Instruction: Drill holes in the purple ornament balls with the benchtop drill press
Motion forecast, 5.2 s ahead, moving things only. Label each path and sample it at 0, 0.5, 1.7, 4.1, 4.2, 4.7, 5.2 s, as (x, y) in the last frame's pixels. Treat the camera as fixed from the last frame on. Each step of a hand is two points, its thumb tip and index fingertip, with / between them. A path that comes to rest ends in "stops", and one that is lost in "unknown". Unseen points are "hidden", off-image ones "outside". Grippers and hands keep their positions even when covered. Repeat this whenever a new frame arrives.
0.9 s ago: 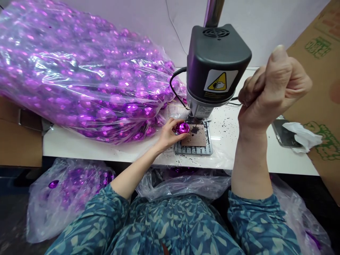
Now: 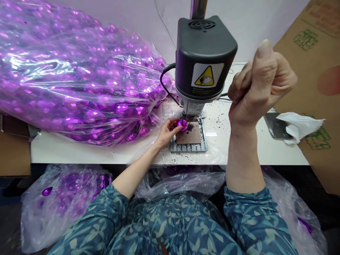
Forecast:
drill press feed lever: (228, 94) (228, 95) (223, 107) hidden (228, 92) (226, 98) (227, 95)
purple ornament ball: (182, 125) (188, 129) (189, 130) hidden hidden hidden hidden
left hand: (182, 126)/(179, 120) (191, 134)/(186, 124) (193, 137)/(188, 125) unknown
right hand: (277, 45)/(247, 88) (282, 47)/(251, 87) (233, 116)/(233, 131) (271, 55)/(264, 101) (257, 43)/(257, 97) (255, 43)/(243, 91) (243, 49)/(238, 43)

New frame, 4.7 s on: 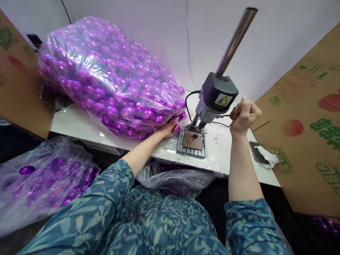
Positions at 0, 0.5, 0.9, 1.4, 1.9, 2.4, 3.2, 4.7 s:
drill press feed lever: (229, 115) (228, 116) (230, 116) (228, 116) (228, 117) (229, 116) (232, 114) (225, 123)
purple ornament ball: hidden hidden (174, 124) (180, 190) (189, 180) (183, 150) (191, 135) (195, 137)
right hand: (245, 94)/(238, 114) (240, 95)/(237, 92) (246, 96)/(235, 114) (246, 98)/(241, 112) (244, 100)/(242, 114) (246, 101)/(238, 118) (249, 101)/(238, 120) (233, 129)/(229, 137)

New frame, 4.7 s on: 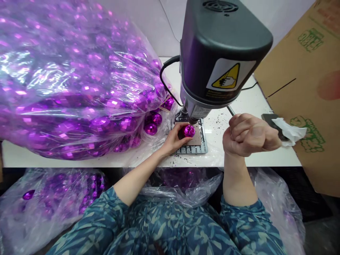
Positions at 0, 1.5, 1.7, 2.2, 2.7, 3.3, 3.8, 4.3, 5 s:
drill press feed lever: (233, 113) (243, 98) (243, 100) (244, 100) (242, 103) (235, 110) (230, 115) (244, 93) (242, 98)
purple ornament ball: hidden (179, 133) (182, 130) (188, 129) (189, 131) (189, 131) (190, 131) (184, 157) hidden
purple ornament ball: (151, 128) (151, 128) (151, 128) (151, 128) (151, 128) (151, 128) (151, 128) (151, 128) (159, 119)
left hand: (194, 138)/(188, 126) (173, 127)/(176, 123) (179, 128)/(178, 122) (190, 134)/(185, 122) (193, 138)/(188, 125) (192, 138)/(188, 126) (193, 138)/(188, 126) (191, 165)/(187, 153) (162, 126)/(163, 114)
right hand: (251, 128)/(241, 136) (314, 34)/(264, 95) (312, 44)/(259, 96) (314, 48)/(262, 99) (301, 71)/(263, 118) (265, 116)/(257, 132) (240, 130)/(239, 139) (314, 20)/(274, 97) (306, 37)/(274, 101)

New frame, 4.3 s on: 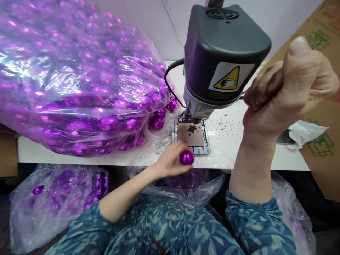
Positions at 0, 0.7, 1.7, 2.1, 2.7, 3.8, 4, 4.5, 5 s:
drill press feed lever: (245, 94) (243, 99) (245, 100) (245, 100) (242, 103) (243, 103) (244, 99) stops
purple ornament ball: (157, 122) (162, 119) (186, 127) (191, 131) (193, 131) (192, 132) (186, 158) hidden hidden
purple ornament ball: (160, 113) (160, 113) (160, 113) (160, 113) (160, 113) (160, 113) (160, 113) (169, 122) (180, 133)
left hand: (193, 165)/(189, 153) (166, 126)/(166, 115) (185, 125)/(184, 120) (192, 133)/(190, 125) (194, 138)/(191, 126) (194, 138)/(190, 127) (193, 164)/(188, 153) (163, 114)/(166, 109) (178, 133)/(179, 124)
right hand: (309, 26)/(275, 98) (303, 42)/(275, 102) (308, 49)/(265, 101) (308, 52)/(266, 99) (297, 73)/(259, 117) (293, 73)/(259, 115) (309, 34)/(263, 94) (313, 41)/(264, 100) (310, 53)/(262, 100)

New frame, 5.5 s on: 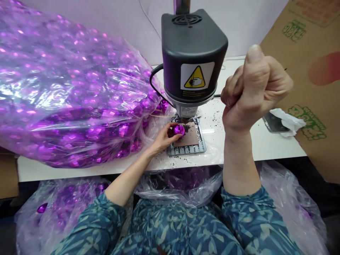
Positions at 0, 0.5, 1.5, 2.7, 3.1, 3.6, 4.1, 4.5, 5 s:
drill press feed lever: (220, 96) (220, 96) (216, 105) (222, 86) (221, 86) (220, 85) (220, 85) (220, 87) (221, 88)
purple ornament ball: (179, 130) (184, 132) (185, 132) (173, 151) (178, 163) hidden hidden hidden hidden
purple ornament ball: (163, 106) (163, 106) (163, 106) (163, 106) (163, 106) (163, 106) (165, 116) (166, 126) (180, 129)
left hand: (182, 135)/(178, 125) (187, 138)/(182, 126) (189, 137)/(184, 126) (180, 161)/(175, 145) (181, 174)/(183, 164) (158, 126)/(166, 121) unknown
right hand: (260, 48)/(239, 93) (257, 51)/(234, 97) (242, 99)/(243, 124) (247, 15)/(239, 62) (247, 13)/(239, 64) (246, 6)/(234, 65) outside/(235, 69) (246, 6)/(239, 69) (263, 7)/(241, 71)

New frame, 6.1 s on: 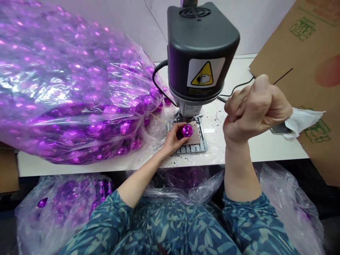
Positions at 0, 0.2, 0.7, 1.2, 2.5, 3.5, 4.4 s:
drill press feed lever: (224, 101) (223, 103) (222, 106) (223, 103) (227, 91) (229, 94) (228, 95)
purple ornament ball: hidden hidden hidden hidden (168, 112) (182, 131) (187, 130)
left hand: (191, 138)/(185, 124) (190, 137)/(185, 124) (190, 137)/(185, 124) (191, 137)/(185, 124) (172, 115)/(167, 106) (186, 138)/(182, 126) (193, 137)/(185, 124)
right hand: (264, 74)/(245, 117) (261, 88)/(246, 121) (243, 114)/(242, 128) (250, 98)/(240, 124) (273, 30)/(245, 86) (279, 33)/(244, 87) (291, 33)/(249, 94)

